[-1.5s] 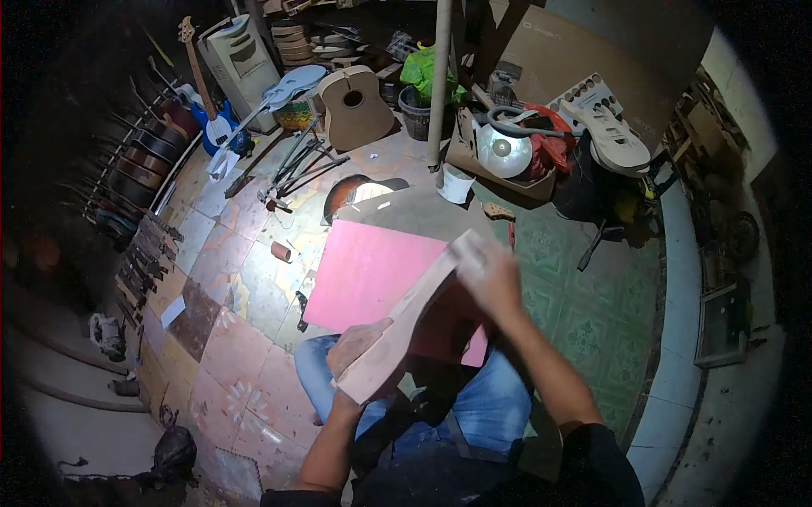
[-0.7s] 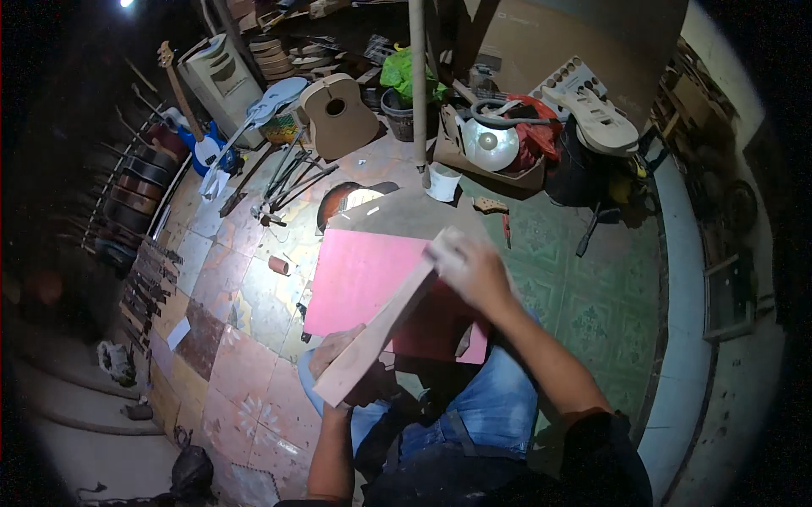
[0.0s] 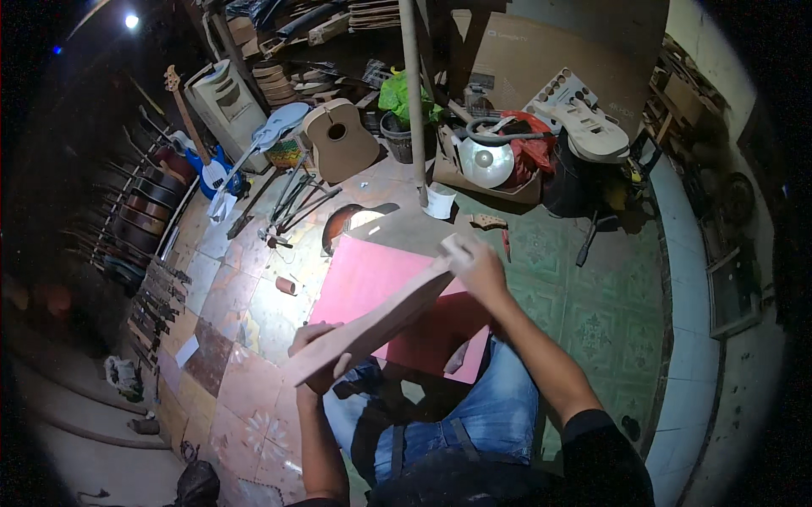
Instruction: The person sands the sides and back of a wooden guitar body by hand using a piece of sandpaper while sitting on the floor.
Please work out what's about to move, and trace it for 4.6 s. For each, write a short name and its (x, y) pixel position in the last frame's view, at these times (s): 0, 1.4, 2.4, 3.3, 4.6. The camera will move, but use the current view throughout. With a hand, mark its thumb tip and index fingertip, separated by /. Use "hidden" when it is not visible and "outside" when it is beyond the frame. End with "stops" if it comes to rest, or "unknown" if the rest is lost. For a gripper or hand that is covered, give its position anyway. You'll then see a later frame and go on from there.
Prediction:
unfinished wooden electric guitar body: (378, 324) (388, 336) (392, 333) (386, 334) (396, 337)
small pale sanding block: (453, 247) (459, 254) (454, 259) (450, 261) (437, 297)
folded piece of sandpaper: (452, 250) (456, 253) (451, 259) (446, 262) (431, 296)
left hand: (349, 352)/(329, 330) (380, 372)/(356, 350) (386, 364)/(364, 345) (383, 362)/(369, 350) (403, 367)/(376, 348)
right hand: (449, 262)/(449, 243) (452, 267)/(450, 255) (447, 273)/(452, 260) (448, 272)/(448, 258) (447, 295)/(455, 282)

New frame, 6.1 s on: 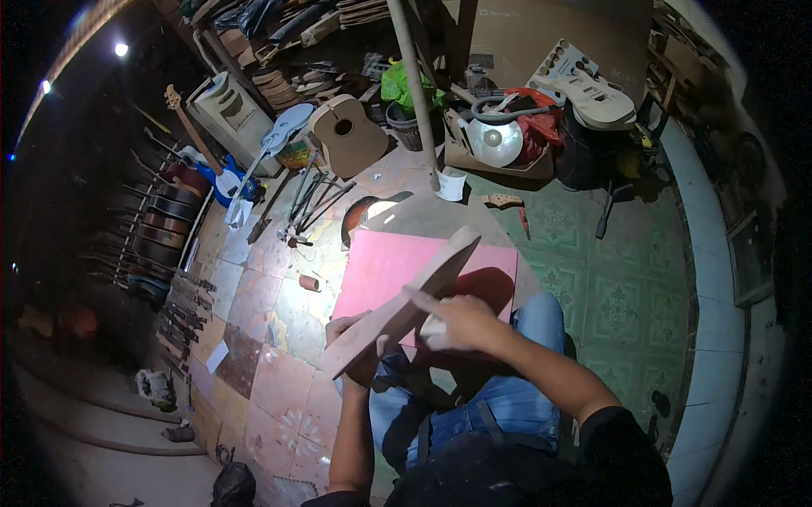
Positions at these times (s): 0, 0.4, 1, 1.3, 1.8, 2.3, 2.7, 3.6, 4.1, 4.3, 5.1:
small pale sanding block: (433, 328) (431, 337) (433, 341) (431, 338) (443, 303) (497, 312) (486, 309) hidden hidden hidden hidden
folded piece of sandpaper: (431, 332) (430, 340) (431, 343) (429, 342) (441, 305) (497, 293) (484, 292) (426, 306) (427, 300) (443, 274) (447, 274)
left hand: (390, 334)/(364, 319) (394, 339)/(371, 322) (397, 338)/(368, 320) (396, 341)/(369, 322) (397, 341)/(363, 324) (389, 336)/(356, 327) (392, 347)/(355, 332) (420, 344)/(381, 329) (424, 348)/(384, 338) (428, 348)/(387, 337) (434, 346)/(394, 333)
right hand: (427, 345)/(409, 284) (431, 351)/(413, 294) (434, 348)/(413, 295) (435, 347)/(415, 293) (450, 311)/(444, 284) (495, 285)/(500, 288) (487, 274)/(479, 279) (445, 309)/(424, 293) (441, 313)/(423, 298) (455, 293)/(435, 276) (460, 294)/(439, 281)

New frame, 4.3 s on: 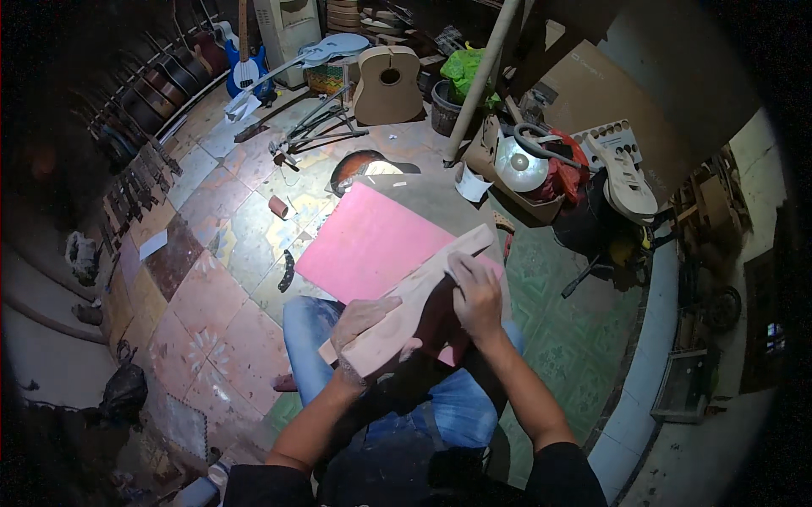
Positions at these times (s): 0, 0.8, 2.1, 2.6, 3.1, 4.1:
folded piece of sandpaper: (452, 270) (456, 272) (435, 302) (423, 302) (427, 293) (436, 274)
left hand: (421, 340)/(387, 314) (428, 341)/(397, 313) (428, 351)/(390, 320) (421, 351)/(383, 321) (418, 348)/(386, 317) (408, 326)/(378, 291)
right hand: (454, 292)/(445, 268) (458, 296)/(446, 274) (449, 310)/(435, 286) (442, 315)/(427, 293) (442, 311)/(429, 289) (447, 291)/(435, 268)

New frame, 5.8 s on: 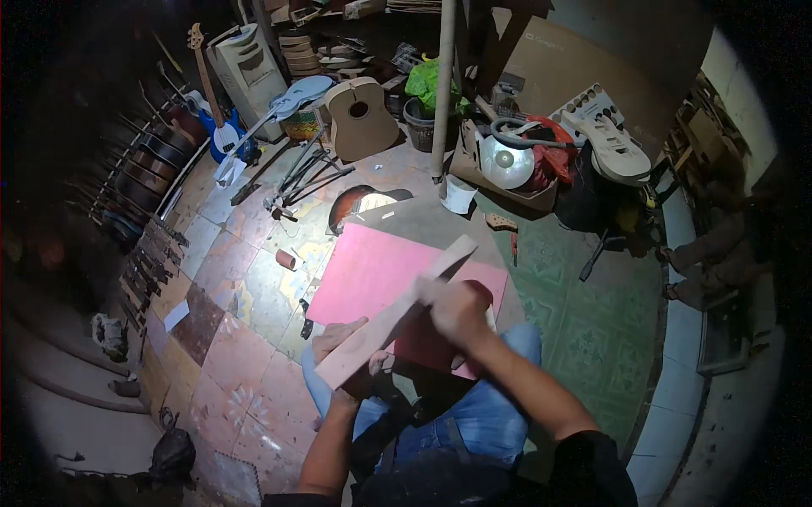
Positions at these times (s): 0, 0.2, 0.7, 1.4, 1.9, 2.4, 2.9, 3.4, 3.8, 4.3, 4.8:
unfinished wooden electric guitar body: (397, 316) (406, 303) (384, 278) (379, 283) (378, 290) (411, 311) (418, 324) (412, 318) (406, 313) (407, 313) (395, 312)
folded piece of sandpaper: (425, 294) (491, 240) (458, 281) (452, 291) (460, 284) (429, 306) (444, 301) (421, 313) (426, 290) (422, 299) (453, 282)
left hand: (390, 354)/(360, 321) (381, 336)/(350, 315) (364, 261)/(300, 254) (349, 258)/(293, 259) (340, 270)/(300, 269) (406, 325)/(391, 300) (408, 345)/(399, 322) (406, 341)/(392, 315) (403, 334)/(386, 308) (405, 335)/(391, 308) (379, 329)/(373, 308)
right hand: (448, 290)/(437, 273) (480, 256)/(479, 237) (447, 290)/(454, 264) (440, 299)/(449, 274) (449, 295)/(457, 268) (438, 316)/(426, 291) (449, 328)/(431, 306) (431, 327)/(416, 302) (431, 318)/(418, 289) (430, 329)/(414, 288) (457, 298)/(466, 248)

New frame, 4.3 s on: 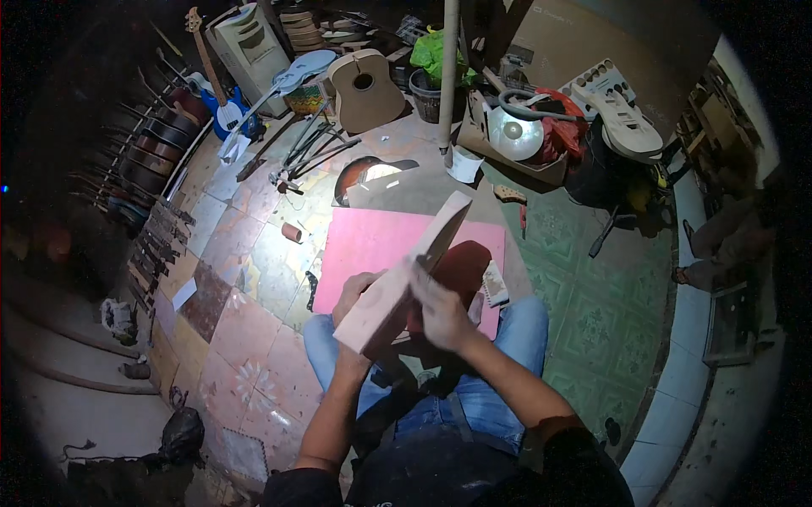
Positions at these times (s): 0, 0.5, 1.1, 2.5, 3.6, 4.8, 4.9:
unfinished wooden electric guitar body: (402, 283) (390, 282) (388, 280) (388, 277) (371, 243) (360, 254) (361, 253)
folded piece of sandpaper: (417, 267) (449, 250) (413, 257) (400, 256) (445, 249) (417, 268) (419, 267)
left hand: (400, 305)/(385, 277) (374, 300)/(367, 278) (374, 304)/(367, 286) (379, 296)/(371, 280) (337, 225)/(299, 218) (319, 227)/(291, 233) (295, 221)/(291, 237)
right hand: (427, 299)/(408, 256) (454, 267)/(462, 215) (416, 288)/(400, 248) (418, 282)/(395, 247) (441, 254)/(444, 230) (416, 267)/(419, 245) (419, 267)/(421, 245)

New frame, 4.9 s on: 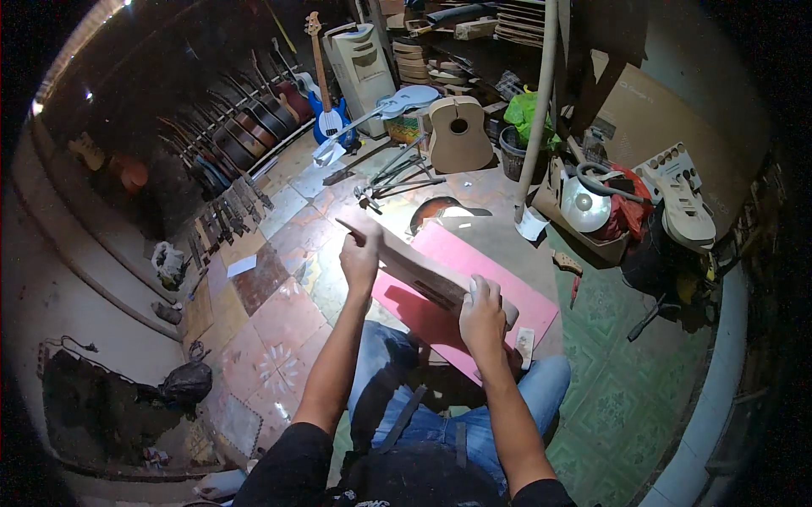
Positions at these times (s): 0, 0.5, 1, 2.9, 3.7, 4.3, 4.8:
unfinished wooden electric guitar body: (424, 271) (425, 280) (456, 311) hidden (465, 322) stops
folded piece of sandpaper: (469, 297) (503, 284) (480, 315) (479, 343) (486, 340) (481, 339) (478, 351)
left hand: (376, 227)/(367, 240) (367, 245)/(356, 225) (436, 331)/(411, 299) unknown
right hand: (469, 296)/(476, 278) (502, 294)/(504, 273) (473, 329)/(477, 301) (478, 350)/(476, 332) (480, 352)/(478, 337) (476, 349)/(475, 334) (473, 358)/(471, 343)

